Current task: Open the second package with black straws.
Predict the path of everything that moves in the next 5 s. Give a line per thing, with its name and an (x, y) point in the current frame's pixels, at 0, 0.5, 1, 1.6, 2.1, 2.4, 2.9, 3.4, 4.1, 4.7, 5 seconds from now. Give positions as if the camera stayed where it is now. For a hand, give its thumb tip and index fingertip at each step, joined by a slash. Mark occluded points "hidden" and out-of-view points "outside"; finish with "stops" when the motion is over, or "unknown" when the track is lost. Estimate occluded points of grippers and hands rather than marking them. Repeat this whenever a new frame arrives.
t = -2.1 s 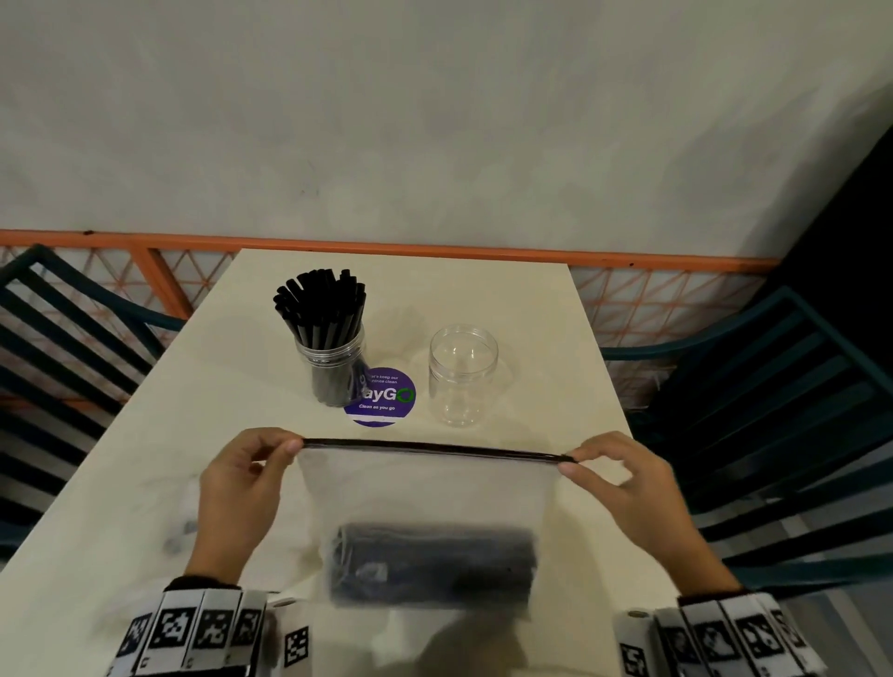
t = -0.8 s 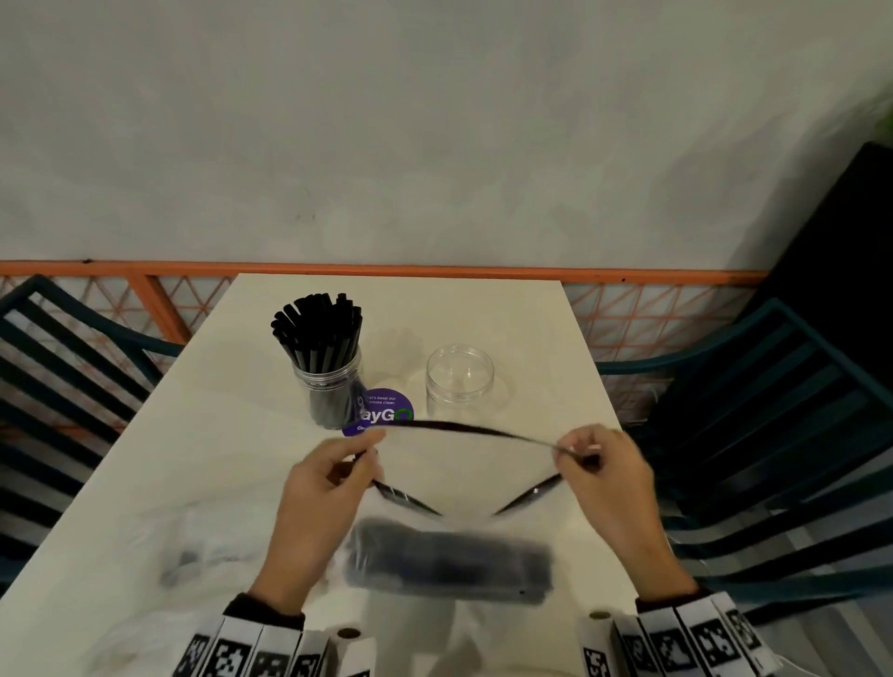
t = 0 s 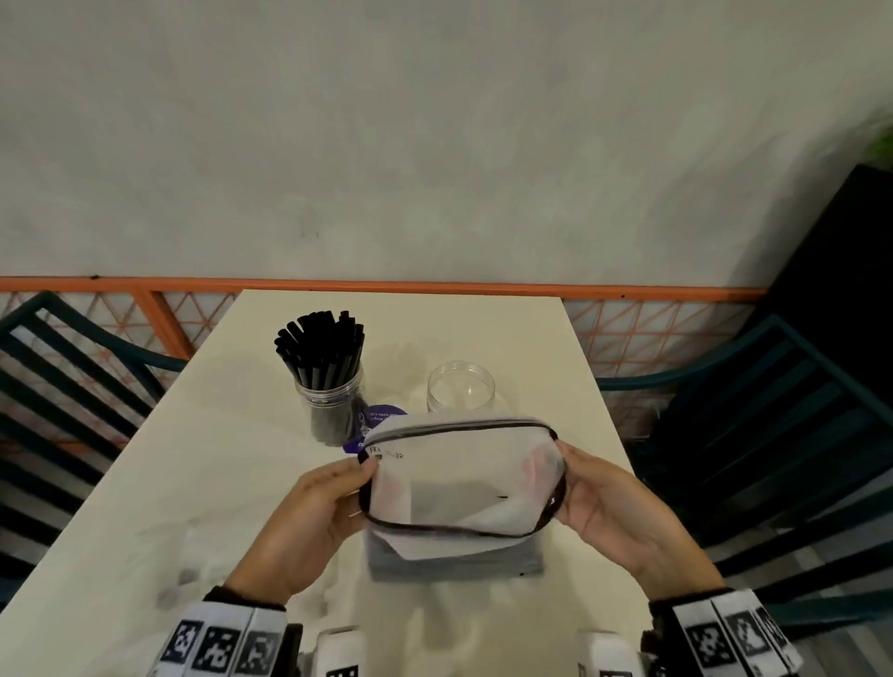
frosted plastic zip bag: (460, 496) (457, 478) (453, 480) (453, 496) (457, 494) (450, 488) (472, 503) (475, 498) (469, 498) (463, 510) (465, 529)
bundle of thin black straws: (455, 558) (449, 547) (450, 541) (455, 545) (455, 552) (452, 550) (471, 542) (483, 552) (464, 553) (460, 541) (469, 566)
left hand: (379, 463)/(398, 469) (378, 433)/(388, 423) (393, 442)/(401, 454) (385, 458)/(379, 451) (386, 457)/(395, 474) (383, 460)/(406, 444) (407, 493)/(401, 466) (410, 472)/(384, 455) (390, 474)/(402, 480) (387, 502)/(374, 453) (370, 504)/(370, 463)
right hand: (552, 445)/(526, 439) (547, 419)/(544, 408) (530, 432)/(518, 428) (537, 451)/(541, 428) (518, 452)/(522, 442) (530, 459)/(518, 452) (578, 471)/(585, 445) (558, 424)/(536, 442) (542, 456)/(542, 445) (569, 497)/(570, 465) (555, 475)/(548, 478)

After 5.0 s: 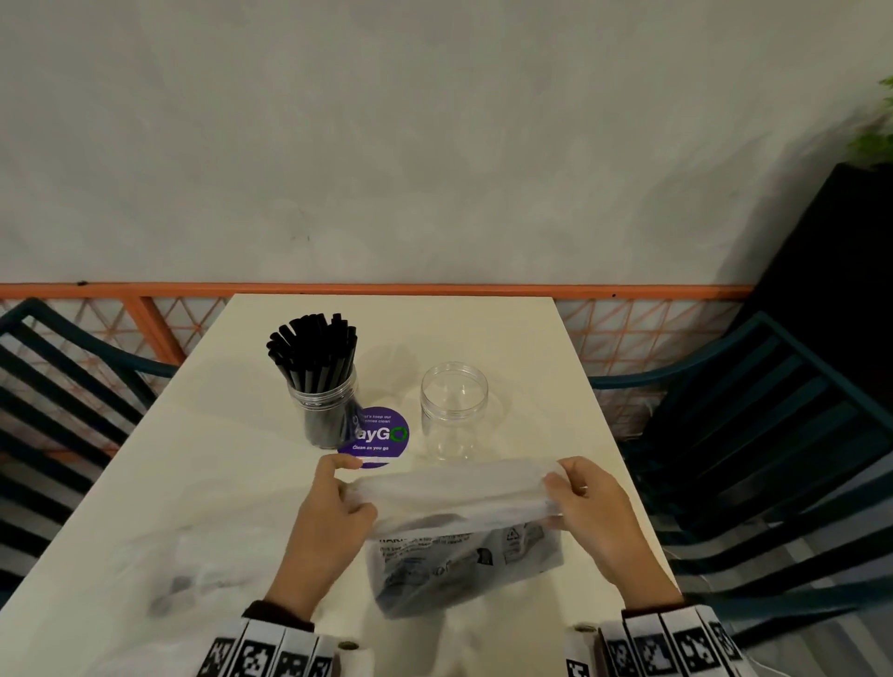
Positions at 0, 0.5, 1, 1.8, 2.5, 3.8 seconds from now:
frosted plastic zip bag: (460, 528) (457, 528) (462, 537) (453, 540) (461, 557) (461, 555)
bundle of thin black straws: (465, 565) (463, 539) (459, 547) (456, 534) (462, 567) (461, 558)
left hand: (365, 505)/(364, 464) (385, 501)/(405, 530) (401, 526)/(403, 518) (378, 527)/(357, 505) (379, 573)/(363, 536) (375, 530)/(395, 512)
right hand: (549, 473)/(542, 476) (533, 510)/(522, 501) (561, 514)/(564, 495) (533, 513)/(543, 512) (551, 547)/(569, 531) (534, 529)/(543, 536)

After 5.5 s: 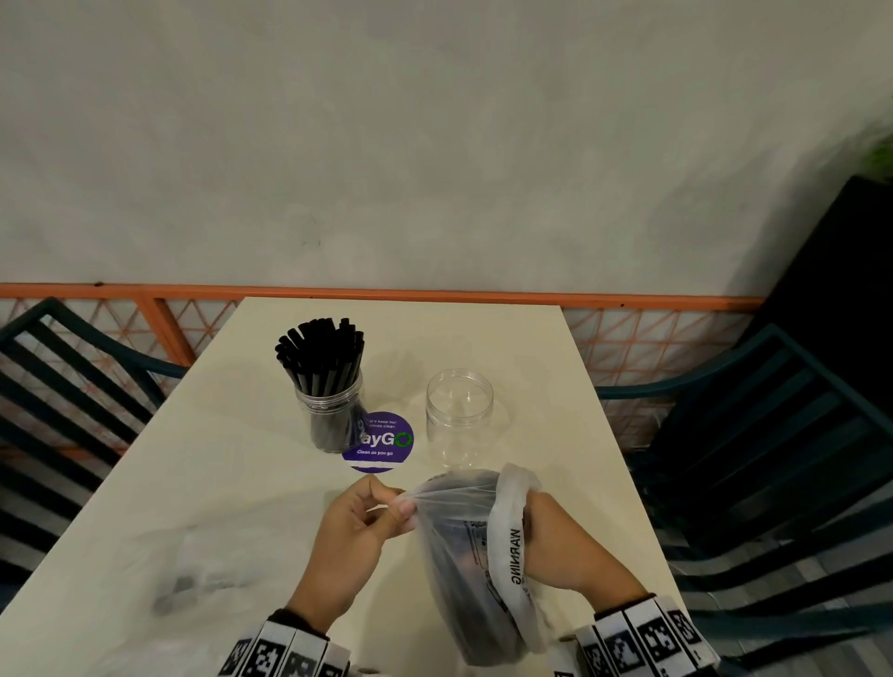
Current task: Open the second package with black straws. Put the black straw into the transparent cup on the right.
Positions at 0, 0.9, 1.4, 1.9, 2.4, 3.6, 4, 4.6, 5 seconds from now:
frosted plastic zip bag: (477, 558) (485, 559) (488, 556) (484, 554) (469, 546) (466, 572) (454, 573) (467, 555) (476, 559)
bundle of thin black straws: (477, 565) (492, 561) (513, 549) (506, 540) (504, 529) (482, 526) (470, 526) (454, 510) (459, 497)
left hand: (410, 504)/(404, 515) (429, 503)/(442, 518) (426, 511)/(430, 506) (450, 494)/(456, 498) (446, 502)/(441, 501) (432, 518)/(430, 489) (439, 533)/(412, 510) (425, 527)/(391, 520) (472, 548)/(458, 542)
right hand: (494, 535)/(467, 524) (489, 536)/(478, 517) (507, 544)/(503, 511) (481, 537)/(488, 491) (472, 538)/(486, 482) (461, 572)/(476, 498) (453, 562)/(463, 512) (503, 543)/(494, 490) (498, 524)/(504, 486)

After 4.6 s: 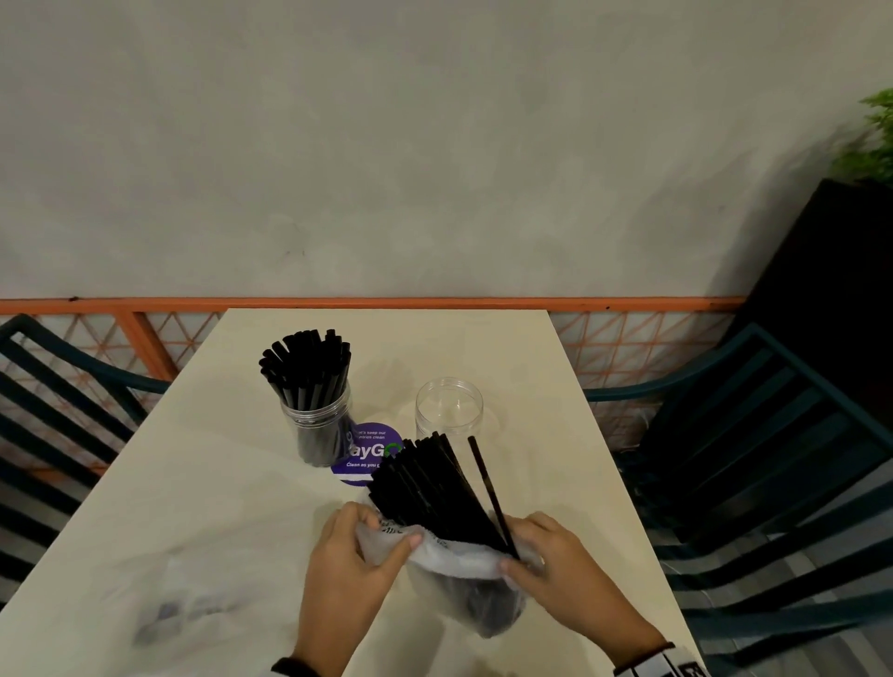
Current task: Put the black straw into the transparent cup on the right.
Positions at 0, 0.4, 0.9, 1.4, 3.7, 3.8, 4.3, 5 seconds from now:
frosted plastic zip bag: (460, 569) (470, 572) (474, 545) (448, 594) hidden hidden (559, 388) (515, 307)
bundle of thin black straws: (446, 523) (451, 509) (471, 488) (418, 542) hidden hidden (506, 391) (475, 368)
left hand: (418, 543)/(382, 536) (466, 562)/(451, 557) (483, 588)/(498, 557) (452, 622)/(443, 533) unknown
right hand: (497, 554)/(486, 501) (491, 536)/(496, 496) (493, 553)/(495, 517) (472, 555)/(459, 554) unknown

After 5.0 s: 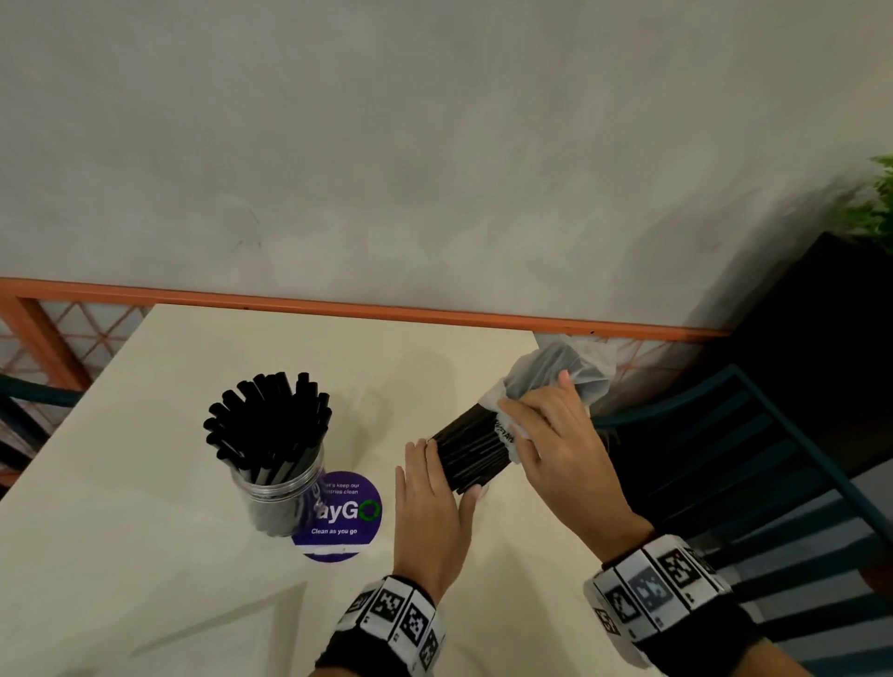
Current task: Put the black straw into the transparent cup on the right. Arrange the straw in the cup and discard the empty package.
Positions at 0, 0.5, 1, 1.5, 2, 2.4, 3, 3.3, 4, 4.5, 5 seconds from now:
frosted plastic zip bag: (551, 380) (474, 416) (466, 371) (503, 344) (361, 566) outside outside outside outside outside outside
bundle of thin black straws: (486, 437) (449, 472) (459, 466) stops
left hand: (476, 478)/(437, 451) (478, 505)/(423, 424) (452, 426)/(449, 389) (464, 424)/(468, 366) (185, 643)/outside outside outside outside outside outside outside
right hand: (519, 419)/(507, 399) (483, 492)/(454, 477) (522, 443)/(542, 393) (572, 412)/(571, 373) (512, 554)/(543, 577) outside/(329, 651) outside outside/(250, 674) outside outside outside

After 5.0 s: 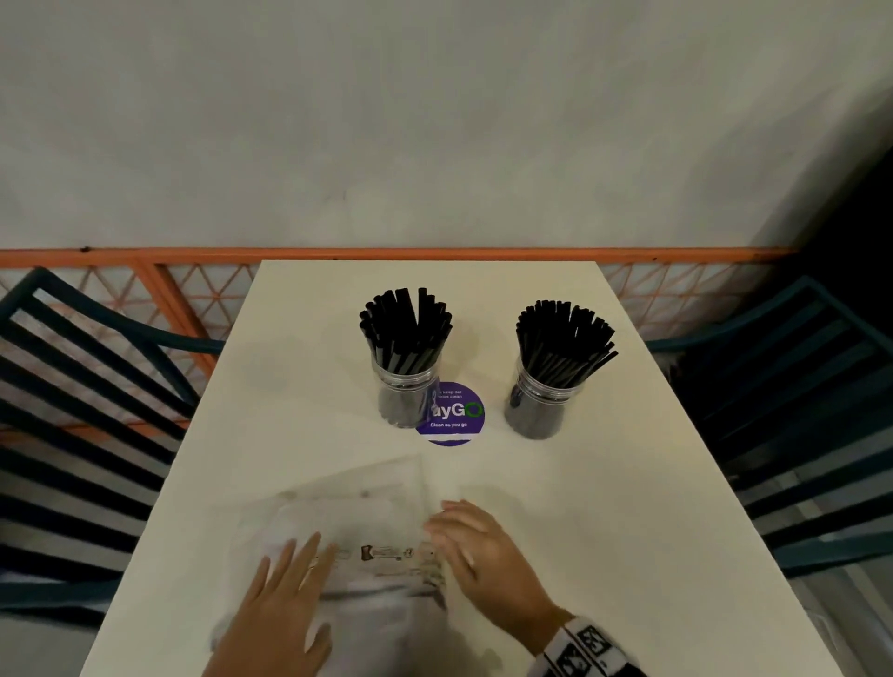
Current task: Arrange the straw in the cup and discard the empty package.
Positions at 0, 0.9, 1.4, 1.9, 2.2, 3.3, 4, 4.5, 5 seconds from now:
frosted plastic zip bag: (374, 579) hidden hidden hidden hidden (401, 431) stops
bundle of thick black straws: (406, 345) (406, 345) (406, 345) (406, 345) (406, 345) (408, 326) (407, 336) (407, 340) (409, 349)
left hand: (332, 618)/(339, 539) (614, 366)/(538, 300) (593, 377)/(557, 310) (587, 360)/(562, 316) (594, 363)/(561, 317) (441, 349)/(389, 284) (441, 363)/(407, 311) (438, 366)/(407, 323) (338, 473)/(324, 449)
right hand: (437, 536)/(417, 525) (556, 372)/(572, 291) (542, 373)/(558, 316) (541, 352)/(542, 325) (552, 350)/(548, 311) (389, 368)/(427, 277) (388, 363)/(405, 299) (385, 366)/(401, 312) (418, 476)/(418, 458)

